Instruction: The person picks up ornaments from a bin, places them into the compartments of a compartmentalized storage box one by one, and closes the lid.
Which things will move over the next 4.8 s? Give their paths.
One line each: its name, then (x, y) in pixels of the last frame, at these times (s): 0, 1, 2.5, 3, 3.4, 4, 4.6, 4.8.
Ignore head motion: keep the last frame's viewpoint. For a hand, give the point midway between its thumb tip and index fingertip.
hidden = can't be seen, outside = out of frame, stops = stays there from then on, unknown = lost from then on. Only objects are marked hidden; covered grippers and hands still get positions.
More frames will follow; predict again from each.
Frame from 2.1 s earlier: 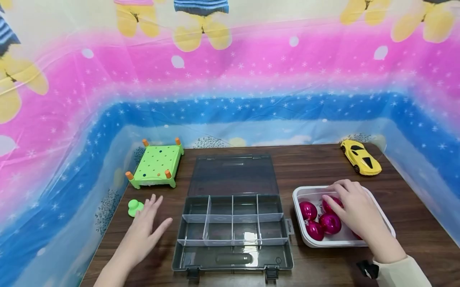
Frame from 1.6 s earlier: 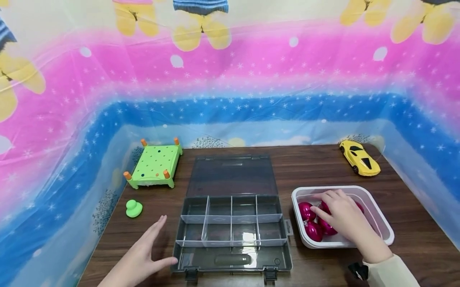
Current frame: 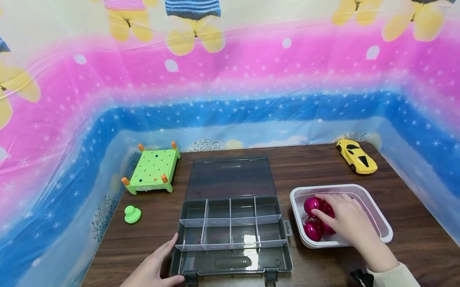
shiny magenta ball ornament: (312, 206) (295, 197) (270, 202) (267, 206) stops
right hand: (305, 201) (289, 193) (267, 198) (265, 202) (275, 202) (295, 212) (295, 218) (296, 219)

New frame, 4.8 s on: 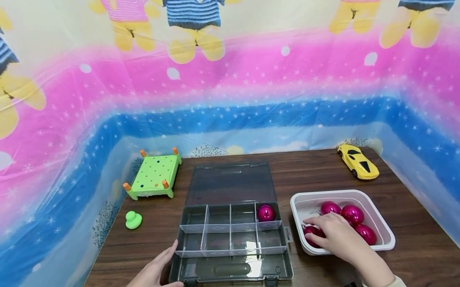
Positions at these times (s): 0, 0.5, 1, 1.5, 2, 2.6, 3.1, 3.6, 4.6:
shiny magenta ball ornament: (313, 236) (313, 233) (312, 226) (308, 211) (288, 209) (265, 209) (253, 210) (246, 214) (240, 215)
right hand: (296, 226) (297, 226) (299, 220) (298, 207) (280, 204) (257, 202) (245, 206) (239, 211) (277, 215)

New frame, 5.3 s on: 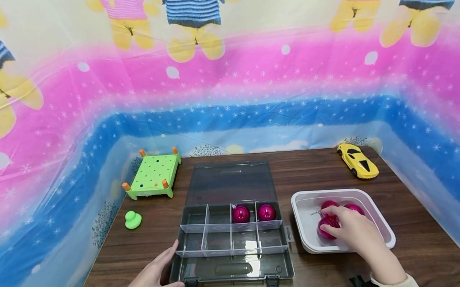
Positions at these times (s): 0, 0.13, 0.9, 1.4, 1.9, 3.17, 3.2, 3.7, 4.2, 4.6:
shiny magenta ball ornament: (328, 227) (328, 227) (326, 225) (317, 215) (301, 208) (237, 202) (235, 203) (223, 203) (219, 210) (220, 212)
right hand: (312, 218) (311, 220) (313, 219) (307, 208) (293, 202) (232, 198) (230, 199) (219, 200) (216, 204) (216, 206)

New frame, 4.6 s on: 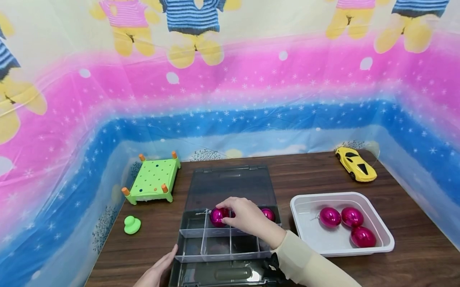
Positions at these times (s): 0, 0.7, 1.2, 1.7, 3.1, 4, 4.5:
shiny magenta ball ornament: (330, 218) (330, 218) (330, 218) (330, 218) (330, 216) (327, 214) (321, 213)
right hand: (216, 211) (217, 212) (237, 214) (273, 208) (318, 210) (316, 208) (310, 207)

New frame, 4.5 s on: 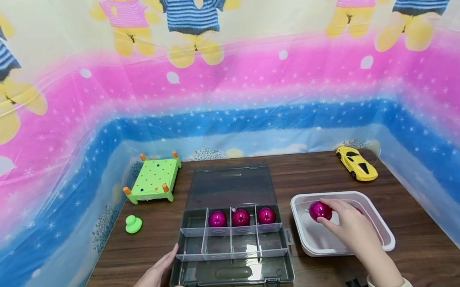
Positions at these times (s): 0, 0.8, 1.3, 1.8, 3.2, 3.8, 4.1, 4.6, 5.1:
shiny magenta ball ornament: (321, 211) (292, 209) (272, 206) (250, 210) (208, 210) (200, 212) (198, 214) (194, 220) (194, 220)
right hand: (310, 206) (284, 204) (265, 202) (243, 206) (202, 206) (195, 208) (193, 210) (192, 210) (196, 209)

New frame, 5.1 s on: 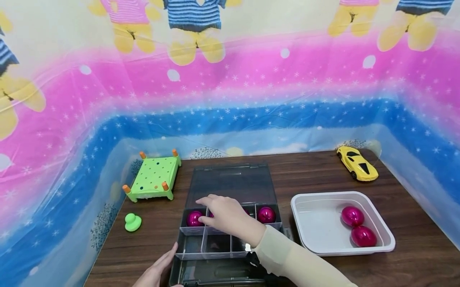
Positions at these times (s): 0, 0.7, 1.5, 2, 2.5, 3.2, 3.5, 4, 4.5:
right hand: (195, 207) (214, 210) (263, 217) (316, 212) (344, 220) (346, 225) (346, 228) (345, 230) (343, 231)

